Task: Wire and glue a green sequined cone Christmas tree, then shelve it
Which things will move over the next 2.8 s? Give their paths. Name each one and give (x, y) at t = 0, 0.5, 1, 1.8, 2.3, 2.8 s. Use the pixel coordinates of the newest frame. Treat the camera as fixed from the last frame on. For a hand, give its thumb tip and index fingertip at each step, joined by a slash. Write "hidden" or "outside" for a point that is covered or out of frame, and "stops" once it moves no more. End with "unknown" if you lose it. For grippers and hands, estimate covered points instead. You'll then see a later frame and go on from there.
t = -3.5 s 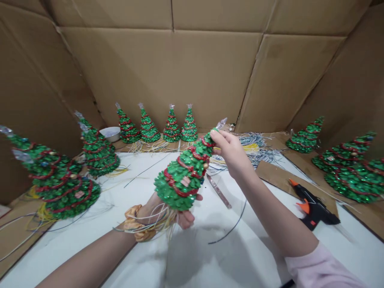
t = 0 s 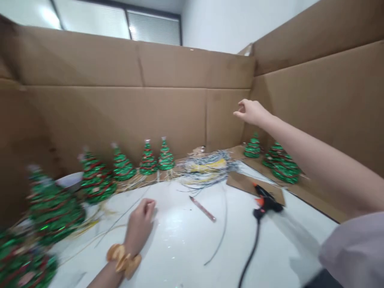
green sequined Christmas tree without topper: (286, 166) (286, 166) (291, 146) (166, 210) (166, 212) (166, 217)
right hand: (233, 115)/(236, 106) (291, 145)/(298, 143) (286, 135)/(291, 134) (158, 198)/(163, 187) (185, 154)/(188, 157) unknown

